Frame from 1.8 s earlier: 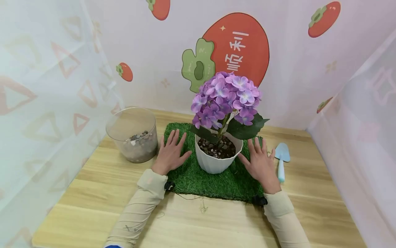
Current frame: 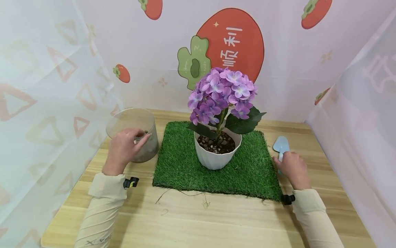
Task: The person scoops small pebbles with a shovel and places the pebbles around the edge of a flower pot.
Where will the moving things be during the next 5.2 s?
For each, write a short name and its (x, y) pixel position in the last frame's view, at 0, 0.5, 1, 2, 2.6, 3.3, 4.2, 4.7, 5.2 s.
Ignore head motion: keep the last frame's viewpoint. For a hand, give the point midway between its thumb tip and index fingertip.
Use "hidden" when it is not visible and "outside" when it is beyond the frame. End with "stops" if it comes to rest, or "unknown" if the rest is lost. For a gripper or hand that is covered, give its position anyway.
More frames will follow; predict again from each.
translucent plastic pot of pebbles: (134, 135) (134, 135) (133, 135) (136, 138) (145, 146) (166, 156) (177, 166) (179, 168) (179, 169)
small light blue shovel: (281, 152) (281, 152) (284, 153) (289, 149) (288, 149) (284, 151) (278, 152) (277, 149) (276, 145)
left hand: (143, 136) (142, 139) (139, 135) (130, 127) (137, 137) (164, 156) (186, 177) (191, 192) (168, 155)
right hand: (278, 163) (279, 165) (283, 165) (288, 155) (289, 153) (287, 154) (286, 154) (283, 153) (284, 149)

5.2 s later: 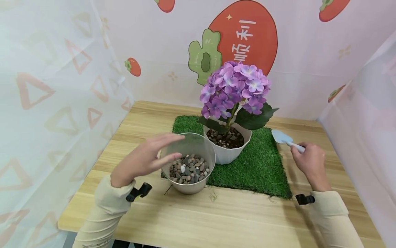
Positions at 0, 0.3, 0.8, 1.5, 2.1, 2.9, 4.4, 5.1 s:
small light blue shovel: (289, 142) (288, 139) (284, 137) (277, 145) (269, 149) (224, 149) (203, 157) (203, 158)
left hand: (179, 148) (171, 131) (178, 132) stops
right hand: (294, 146) (294, 143) (293, 143) (289, 151) (283, 153) (231, 149) (200, 150) (196, 152)

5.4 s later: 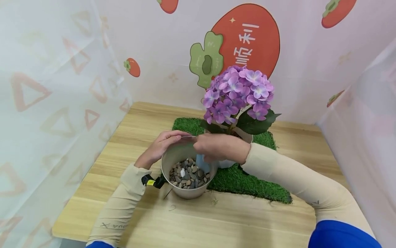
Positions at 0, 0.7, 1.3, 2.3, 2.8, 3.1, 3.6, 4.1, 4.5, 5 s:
small light blue shovel: (204, 161) (202, 164) (199, 169) (194, 169) (194, 166) (194, 165) (197, 160) (206, 159) (219, 159) (237, 157)
right hand: (204, 158) (204, 164) (202, 169) (200, 169) (197, 164) (200, 162) (206, 159) (217, 158) (231, 159) (250, 159)

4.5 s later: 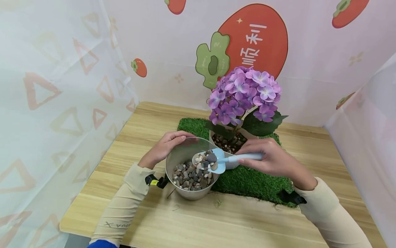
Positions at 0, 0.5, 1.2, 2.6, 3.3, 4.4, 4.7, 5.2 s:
small light blue shovel: (224, 160) (242, 158) (260, 149) (258, 137) (258, 147) (214, 155) (208, 155) (196, 153)
right hand: (236, 161) (255, 161) (271, 152) (265, 138) (268, 149) (219, 157) (210, 155) (200, 156)

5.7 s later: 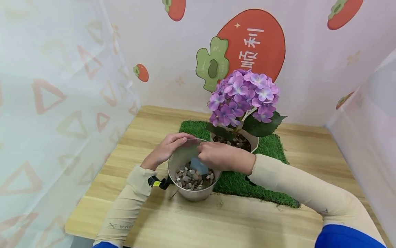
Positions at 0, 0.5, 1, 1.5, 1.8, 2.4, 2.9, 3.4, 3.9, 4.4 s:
small light blue shovel: (201, 164) (201, 172) (199, 175) (199, 171) (200, 168) (203, 160) (217, 159) (236, 158) (255, 155) (272, 151)
right hand: (202, 163) (203, 174) (200, 176) (200, 170) (205, 165) (213, 157) (228, 157) (250, 158) (269, 157) (285, 153)

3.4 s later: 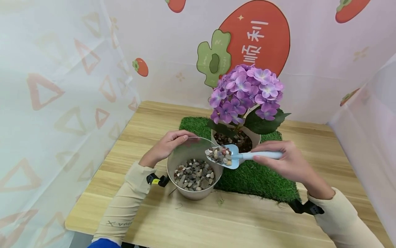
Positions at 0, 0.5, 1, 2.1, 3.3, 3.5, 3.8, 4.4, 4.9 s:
small light blue shovel: (238, 156) (257, 153) (275, 149) (280, 140) (280, 129) (284, 130) (283, 141) (263, 150) (228, 155)
right hand: (251, 157) (271, 156) (288, 151) (289, 140) (288, 132) (293, 134) (295, 145) (273, 151) (231, 157)

